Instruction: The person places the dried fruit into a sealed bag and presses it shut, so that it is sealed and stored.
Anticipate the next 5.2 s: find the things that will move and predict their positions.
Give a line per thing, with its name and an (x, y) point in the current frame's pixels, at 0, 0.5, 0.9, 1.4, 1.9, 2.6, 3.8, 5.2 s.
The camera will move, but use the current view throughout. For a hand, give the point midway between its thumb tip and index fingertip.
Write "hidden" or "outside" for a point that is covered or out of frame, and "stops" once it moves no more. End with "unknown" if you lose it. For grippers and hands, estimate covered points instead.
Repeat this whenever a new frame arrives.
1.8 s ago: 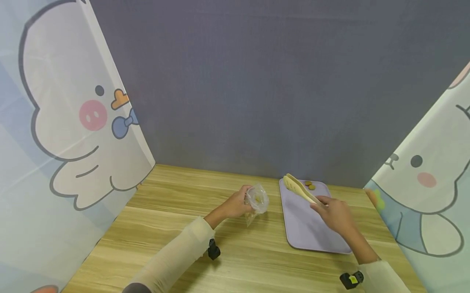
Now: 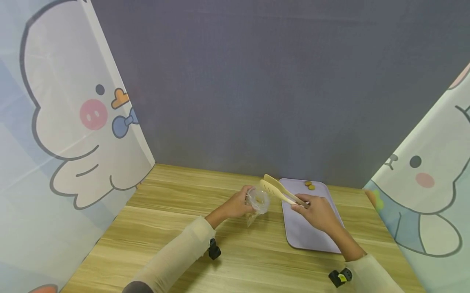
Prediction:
cream plastic tongs: (289, 196) (302, 193) (315, 190) (324, 191) (325, 193) (325, 196) (322, 197) (298, 196)
right hand: (296, 204) (308, 200) (319, 197) (329, 197) (332, 201) (334, 205) (331, 206) (306, 205)

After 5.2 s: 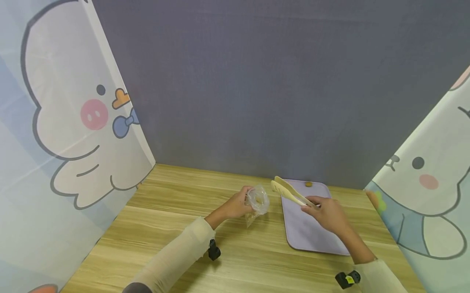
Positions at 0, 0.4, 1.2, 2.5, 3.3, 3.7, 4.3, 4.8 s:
cream plastic tongs: (299, 197) (291, 200) (288, 200) (320, 190) (325, 193) stops
right hand: (307, 206) (300, 209) (295, 209) (326, 196) (332, 201) stops

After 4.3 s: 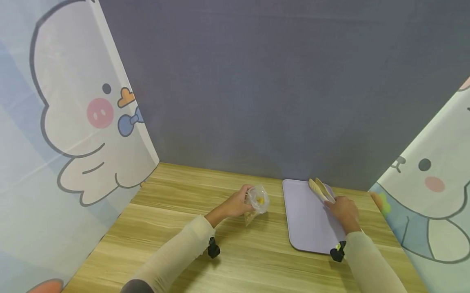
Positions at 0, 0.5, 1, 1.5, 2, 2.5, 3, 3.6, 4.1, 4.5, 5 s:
cream plastic tongs: (328, 196) (329, 197) (327, 198) (324, 198) (314, 198) (304, 204) (296, 206) (298, 205) (317, 201) (338, 201) (360, 212)
right hand: (337, 205) (336, 204) (333, 206) (330, 207) (322, 208) (313, 214) (305, 215) (305, 214) (325, 213) (348, 212) (369, 221)

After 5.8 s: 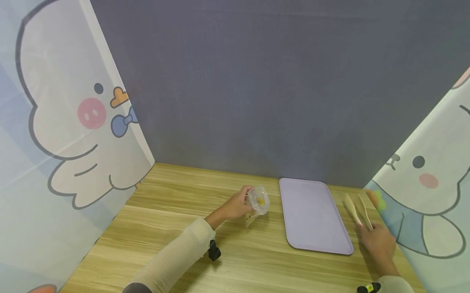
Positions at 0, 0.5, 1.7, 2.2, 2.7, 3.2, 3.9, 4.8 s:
cream plastic tongs: (363, 221) (364, 224) (375, 239) stops
clear zip bag: (258, 204) (258, 205) (259, 205) (260, 205) (260, 205) (261, 205) (261, 204) (268, 203)
right hand: (372, 231) (370, 235) (353, 213) (316, 206) (280, 210) (263, 211) (267, 211) (278, 196)

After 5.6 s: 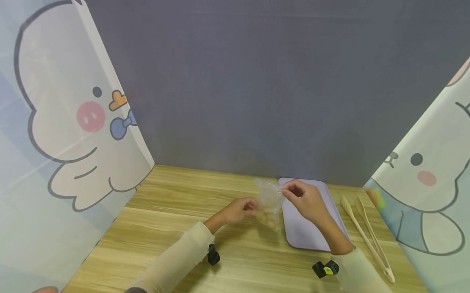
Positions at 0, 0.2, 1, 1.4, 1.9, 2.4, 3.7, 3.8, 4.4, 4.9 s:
left hand: (257, 214) (255, 215) (252, 224) (254, 219) (254, 192) (261, 193) (264, 184) (262, 183) (260, 182) (261, 186)
right hand: (285, 195) (290, 192) (300, 183) (295, 185) (293, 189) (292, 191) (279, 224) (280, 225) (281, 230) (284, 209)

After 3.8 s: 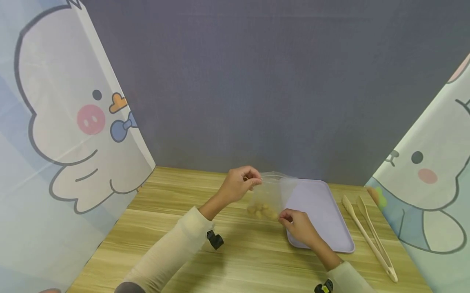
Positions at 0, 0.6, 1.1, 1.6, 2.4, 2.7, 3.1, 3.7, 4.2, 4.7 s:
clear zip bag: (270, 197) (269, 199) (264, 202) (266, 201) (269, 203) (269, 204) (272, 204) (273, 207) stops
right hand: (281, 225) (282, 230) (284, 208) (289, 195) (293, 195) (294, 195) (295, 194) (291, 195) (291, 196) (288, 199)

